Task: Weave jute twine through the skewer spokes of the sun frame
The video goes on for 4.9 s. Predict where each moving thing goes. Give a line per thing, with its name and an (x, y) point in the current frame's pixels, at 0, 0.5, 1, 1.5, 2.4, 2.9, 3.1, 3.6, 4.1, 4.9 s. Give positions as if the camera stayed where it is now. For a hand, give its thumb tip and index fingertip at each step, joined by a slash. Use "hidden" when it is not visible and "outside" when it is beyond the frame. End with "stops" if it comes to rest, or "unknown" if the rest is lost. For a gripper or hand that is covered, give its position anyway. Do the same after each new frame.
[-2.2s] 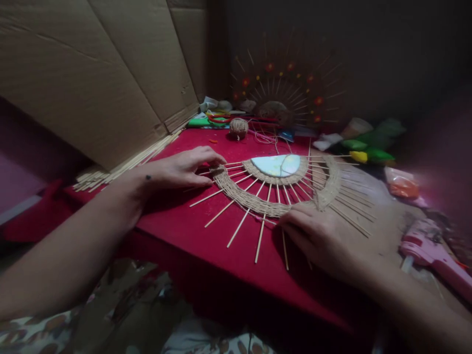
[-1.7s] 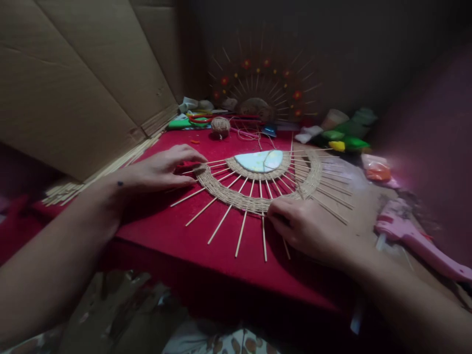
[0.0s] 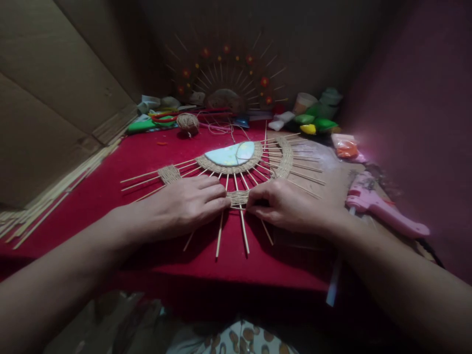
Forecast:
semicircular sun frame with skewer spokes: (232, 168) (231, 168) (230, 169) (229, 169) (235, 167) (233, 164) (234, 162) (231, 164) (229, 165) (226, 155)
jute twine strand: (242, 208) (246, 210) (250, 237) (272, 194) (273, 194) (288, 210) (287, 222) (291, 173) (279, 174) (263, 183)
left hand: (219, 207)/(229, 207) (222, 218)/(229, 221) (222, 214)/(231, 217) (223, 217)/(226, 218) (260, 201)/(257, 200) (257, 202)/(256, 200) (256, 198)/(259, 197) (253, 200)/(255, 200) (248, 194)/(251, 192) (211, 181)/(212, 178)
right hand: (256, 209)/(250, 217) (263, 210)/(257, 218) (277, 262)/(289, 282) (290, 187)/(285, 195) (285, 192)/(282, 196) (307, 211)/(302, 220) (312, 233)/(311, 244) (306, 167)/(303, 178) (286, 170)/(278, 173) (272, 182)/(267, 188)

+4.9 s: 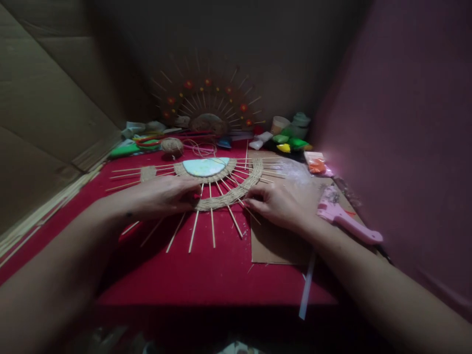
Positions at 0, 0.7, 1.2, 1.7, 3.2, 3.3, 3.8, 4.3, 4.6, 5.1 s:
jute twine strand: (243, 204) (242, 201) (245, 205) (247, 214) (256, 193) (257, 193) (267, 188) (272, 214) (274, 188) (262, 185)
left hand: (193, 204)/(195, 201) (229, 201)/(230, 192) (233, 201)/(225, 194) (230, 200)/(230, 190) (240, 200)/(233, 190) (240, 201)/(235, 191) (241, 196)/(240, 185) (243, 194)/(239, 183) (241, 198)/(239, 183) (234, 211)/(236, 196)
right hand: (250, 201)/(246, 207) (248, 199)/(240, 196) (255, 206)/(248, 210) (262, 216)/(254, 222) (263, 190)/(257, 192) (263, 190)/(258, 192) (274, 188)/(274, 191) (290, 209)/(283, 216) (286, 190)/(282, 196) (267, 183)/(263, 187)

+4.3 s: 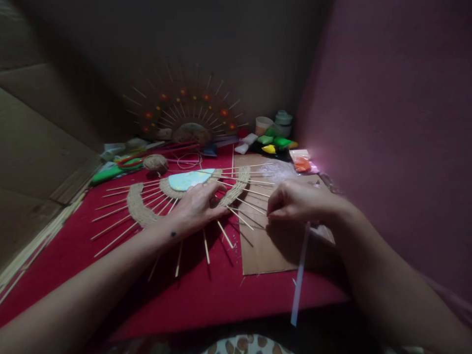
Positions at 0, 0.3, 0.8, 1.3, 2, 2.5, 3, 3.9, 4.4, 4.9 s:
semicircular sun frame with skewer spokes: (190, 191) (190, 192) (192, 197) (192, 198) (180, 195) (178, 194) (176, 195) (178, 205) (176, 204) (174, 201)
jute twine strand: (260, 224) (260, 196) (250, 192) (249, 195) (254, 192) (262, 190) (268, 189) (259, 183) (263, 181) (264, 178)
left hand: (230, 206)/(226, 194) (229, 210)/(226, 194) (224, 223)/(226, 206) (241, 204)/(236, 195) (234, 200)/(226, 185) (231, 199)/(225, 185) (230, 200)/(221, 183) (227, 219)/(226, 194) (227, 216)/(222, 193) (223, 212)/(217, 187)
right hand: (277, 217)/(271, 225) (272, 197)/(269, 204) (254, 190)/(251, 193) (253, 192)/(248, 193) (262, 191)/(259, 197) (271, 187)/(270, 194) (277, 189)/(273, 194) (262, 181)/(263, 184) (269, 177)/(274, 182) (272, 176)/(279, 184)

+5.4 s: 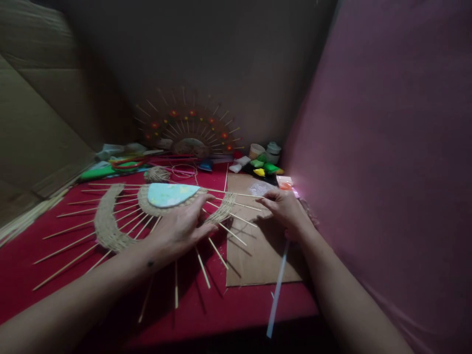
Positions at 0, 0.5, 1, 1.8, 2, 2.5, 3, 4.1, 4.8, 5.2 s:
jute twine strand: (254, 200) (245, 194) (246, 204) (241, 203) (240, 203) (241, 206) (244, 217) (253, 224) (252, 228) (249, 224)
left hand: (216, 222)/(212, 200) (217, 235)/(219, 212) (216, 230)/(217, 211) (214, 217)/(213, 200) (214, 217)/(212, 199) (216, 217)/(212, 205) (216, 217)/(211, 205) (215, 223)/(214, 206) stops
right hand: (258, 199)/(260, 205) (244, 190)/(248, 195) (250, 205)/(251, 210) (249, 214)/(239, 207) (249, 218)/(237, 205) (255, 223)/(241, 208) (259, 223)/(245, 222) (268, 230)/(253, 228) (262, 234)/(253, 236) (261, 229)/(252, 230)

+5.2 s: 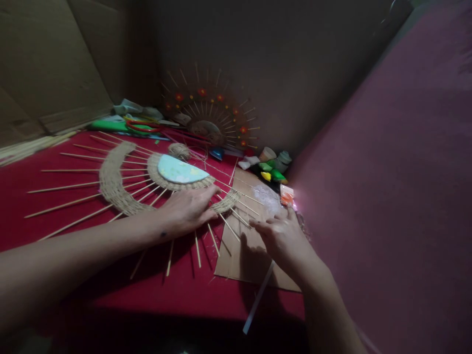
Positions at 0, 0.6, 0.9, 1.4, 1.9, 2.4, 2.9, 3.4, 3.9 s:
jute twine strand: (249, 221) (223, 221) (218, 225) (227, 205) (224, 226) (223, 221) (228, 220) (230, 227) (229, 218)
left hand: (217, 211)/(217, 197) (216, 214)/(220, 201) (215, 216)/(222, 205) (222, 223)/(220, 227) (223, 202)/(213, 215) (224, 204)/(215, 220) (222, 224)/(206, 235) (226, 234)/(220, 247) (229, 224)/(222, 238)
right hand: (259, 229)/(249, 228) (231, 229)/(224, 229) (228, 235)/(223, 237) (238, 209)/(233, 213) (229, 230)/(231, 229) (231, 227)/(228, 226) (233, 224)/(229, 219) (240, 219)/(237, 219) (232, 218)/(236, 227)

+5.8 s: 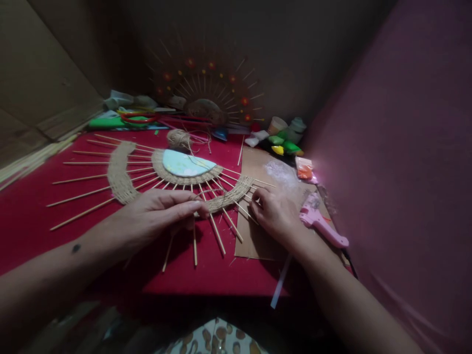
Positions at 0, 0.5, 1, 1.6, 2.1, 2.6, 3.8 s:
jute twine strand: (214, 214) (211, 216) (207, 218) (214, 239) (227, 254) (185, 223) (167, 234)
right hand: (255, 201)/(253, 203) (232, 223)/(234, 225) (235, 221)/(232, 223) (226, 214)/(232, 228) (227, 215)/(231, 230) (230, 215)/(233, 225) (202, 243)/(206, 252)

